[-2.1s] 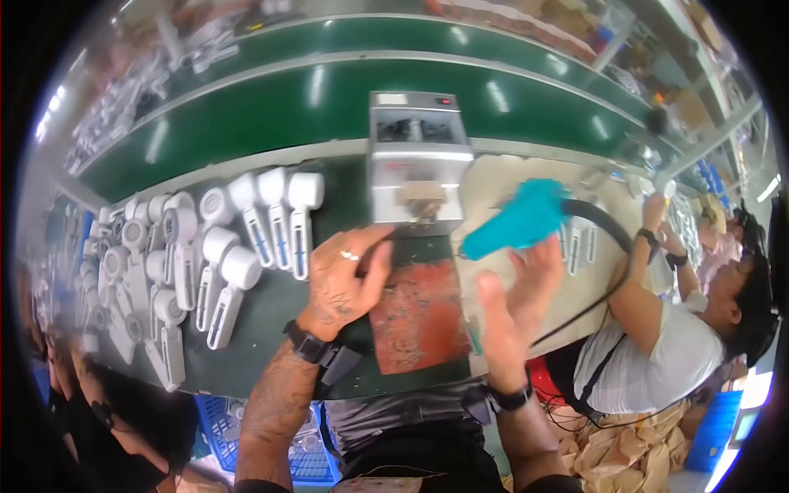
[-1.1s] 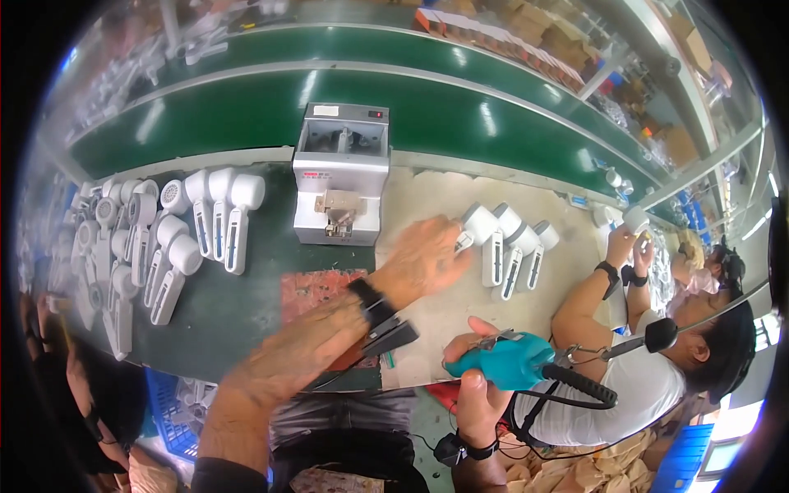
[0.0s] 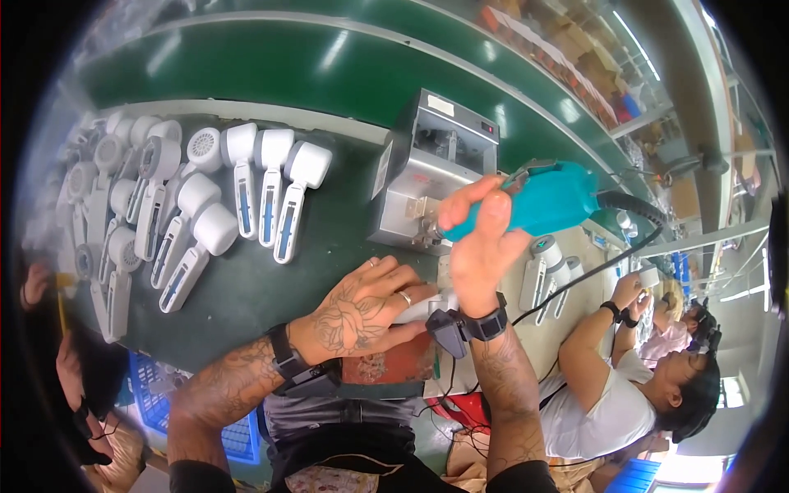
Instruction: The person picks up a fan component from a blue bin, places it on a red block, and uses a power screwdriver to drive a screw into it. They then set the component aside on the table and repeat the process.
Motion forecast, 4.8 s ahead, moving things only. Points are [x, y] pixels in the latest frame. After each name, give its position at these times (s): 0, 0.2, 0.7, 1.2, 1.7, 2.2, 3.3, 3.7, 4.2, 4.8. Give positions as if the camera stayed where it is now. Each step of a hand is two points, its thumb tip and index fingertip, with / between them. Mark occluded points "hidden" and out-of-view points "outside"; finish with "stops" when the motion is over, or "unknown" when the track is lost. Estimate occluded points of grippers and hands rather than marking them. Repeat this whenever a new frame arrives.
teal power screwdriver: [533, 203] [529, 216] [551, 282] [543, 285] [554, 227] [553, 285] [552, 337] [526, 410] [529, 399] [537, 419]
white handheld fan: [422, 308] [425, 306] [432, 308] [431, 307] [427, 305] [431, 311] [432, 330] [69, 241] hidden hidden
left hand: [415, 324]/[431, 289] [414, 324]/[427, 288] [416, 322]/[429, 289] [417, 326]/[431, 289] [414, 321]/[428, 289] [415, 320]/[429, 291] [415, 333]/[434, 316] [93, 280]/[74, 257] [47, 252]/[37, 237] [544, 277]/[524, 255]
right hand: [497, 193]/[472, 184] [502, 213]/[473, 200] [523, 284]/[495, 254] [504, 281]/[486, 268] [506, 214]/[485, 194] [525, 274]/[497, 248] [546, 339]/[525, 315] [546, 422]/[511, 391] [516, 415]/[496, 362] [519, 441]/[501, 389]

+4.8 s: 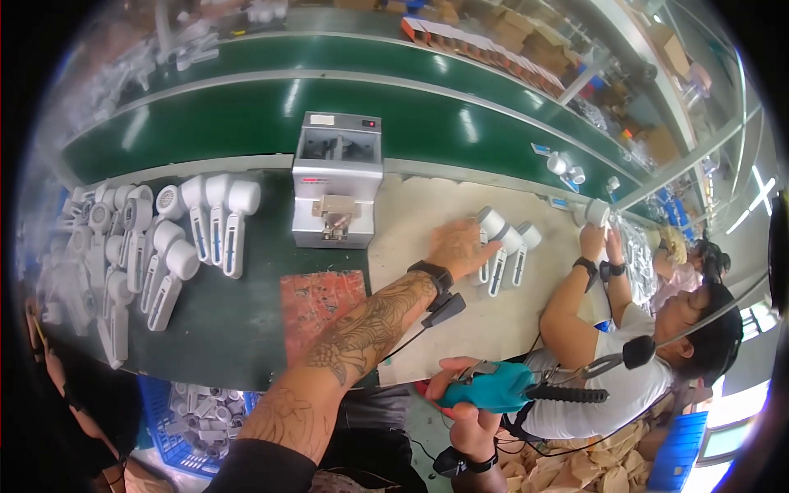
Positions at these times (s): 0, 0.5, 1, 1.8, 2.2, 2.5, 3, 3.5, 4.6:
teal power screwdriver: [488, 387] [491, 300] [447, 218] [425, 220] [419, 227] [412, 225] [387, 167] [426, 248] [495, 343]
white handheld fan: [486, 237] [420, 272] [359, 290] [353, 287] [349, 289] [350, 287] [345, 291] [348, 286] [371, 304]
left hand: [496, 250]/[472, 234] [420, 282]/[412, 266] [355, 301]/[355, 278] [355, 306]/[357, 274] [355, 306]/[357, 277] [356, 306]/[356, 277] [350, 305]/[356, 276] [351, 302]/[356, 274] [354, 322]/[358, 299]
right hand: [460, 411]/[447, 361] [465, 301]/[473, 273] [427, 218]/[395, 191] [393, 227]/[382, 210] [389, 233]/[382, 228] [381, 232]/[380, 235] [355, 163]/[351, 167] [400, 253]/[390, 235] [443, 348]/[435, 310]

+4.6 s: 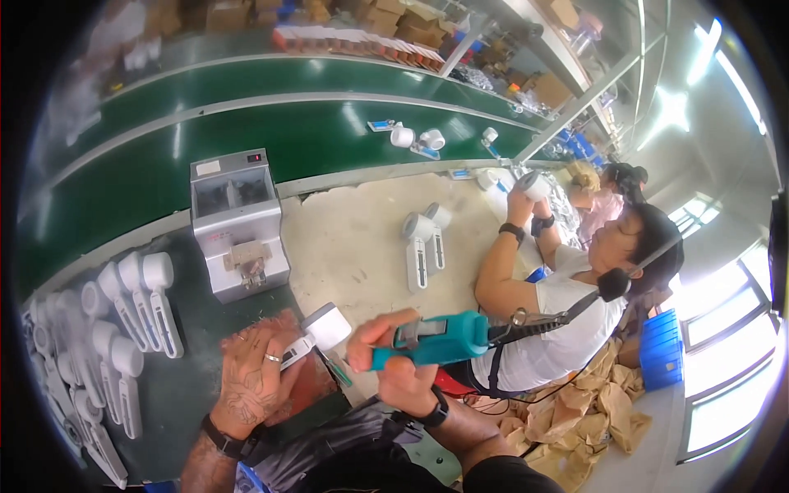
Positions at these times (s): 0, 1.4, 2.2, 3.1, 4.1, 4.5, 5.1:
teal power screwdriver: [434, 341] hidden [434, 371] [386, 322] [367, 304] [370, 269] [269, 198]
white handheld fan: hidden [362, 247] [362, 247] [303, 341] [297, 346] [300, 338] [286, 339]

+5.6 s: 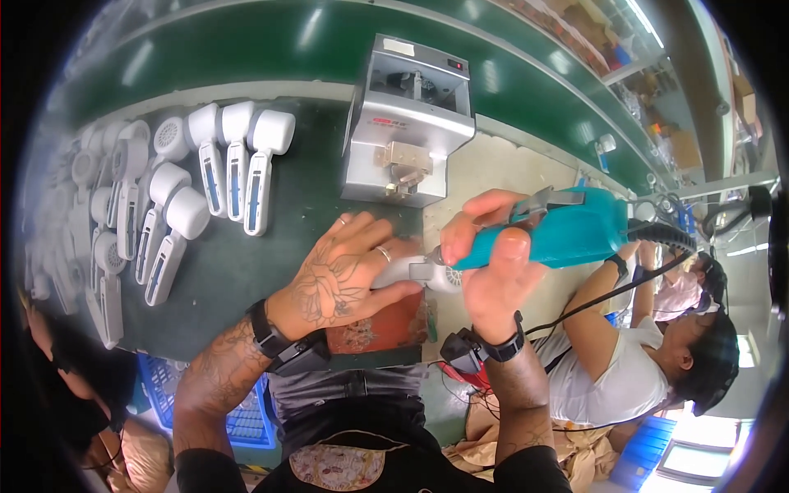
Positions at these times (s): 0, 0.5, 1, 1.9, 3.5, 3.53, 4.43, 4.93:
teal power screwdriver: [550, 233] [534, 225] [507, 124] [535, 271] [559, 331] [558, 335] [567, 313] [587, 271]
white handheld fan: hidden hidden hidden hidden [553, 219] [553, 219] [433, 300] [428, 289]
left hand: [410, 290]/[411, 253] [412, 286]/[413, 248] [401, 284]/[405, 259] [401, 282]/[411, 247] [400, 184]/[393, 145] [466, 208]/[461, 170] [410, 305]/[419, 280] [409, 291]/[413, 263]
right hand: [519, 242]/[475, 202] [488, 232]/[467, 222] [470, 109]/[443, 117] [497, 278]/[469, 250] [534, 343]/[524, 302] [533, 346]/[524, 304] [546, 317]/[532, 272] [596, 288]/[520, 213]

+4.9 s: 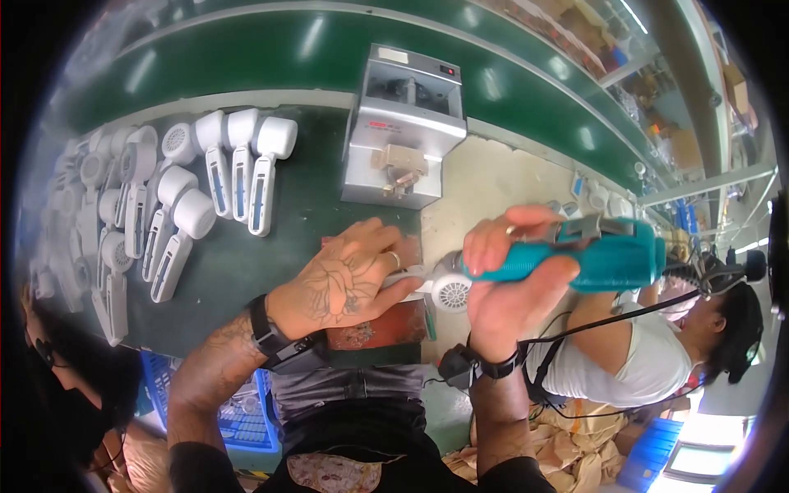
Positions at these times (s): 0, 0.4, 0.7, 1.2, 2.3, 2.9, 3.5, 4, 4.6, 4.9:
teal power screwdriver: [573, 259] [490, 122] [490, 142] [533, 232] [486, 133] [540, 272] [511, 272] [537, 311] [563, 353] [555, 355]
white handheld fan: [422, 285] [397, 279] [402, 275] [410, 274] [398, 283] [411, 275] [412, 287] [115, 225] hidden hidden
left hand: [406, 289]/[409, 262] [407, 297]/[410, 258] [403, 296]/[413, 257] [407, 294]/[412, 256] [401, 295]/[415, 258] [398, 288]/[413, 255] [404, 294]/[417, 260] [143, 255]/[127, 231] [136, 140]/[120, 112] [515, 239]/[495, 213]
right hand: [581, 273]/[507, 207] [458, 110]/[432, 114] [449, 140]/[427, 141] [502, 238]/[469, 210] [442, 125]/[426, 129] [522, 287]/[483, 246] [479, 282]/[461, 264] [588, 370]/[539, 323] [546, 364]/[510, 329] [539, 385]/[509, 333]

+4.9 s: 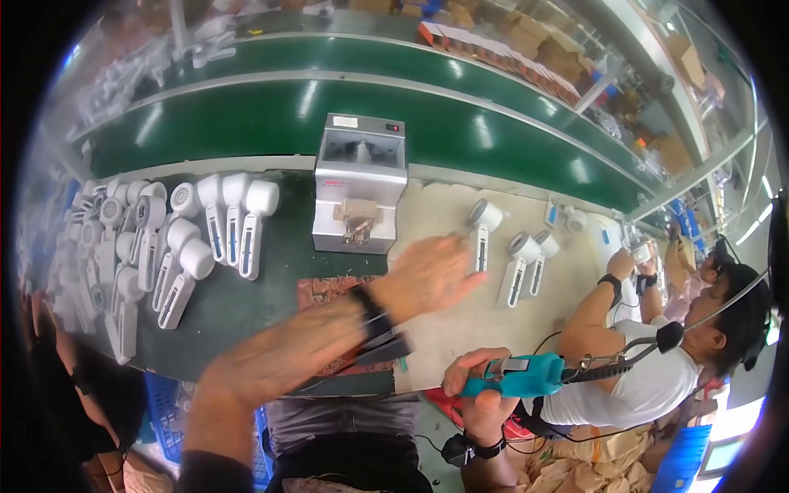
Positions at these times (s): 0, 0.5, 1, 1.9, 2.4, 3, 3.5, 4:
teal power screwdriver: [515, 377] [521, 358] [508, 294] [460, 231] [452, 255] [445, 196] [442, 207] [463, 283]
white handheld fan: [482, 233] [467, 274] [383, 308] [380, 306] [378, 309] stops
left hand: [480, 274]/[462, 253] [459, 285]/[455, 268] [373, 316]/[376, 291] [376, 324]/[381, 290] [376, 325]/[380, 295] [373, 319]/[379, 290] stops
right hand: [492, 405]/[472, 360] [493, 371]/[481, 338] [505, 305]/[457, 263] [412, 229]/[404, 218] [410, 264]/[408, 255] [402, 186]/[393, 192] [404, 202]/[394, 210] [425, 283]/[419, 268]

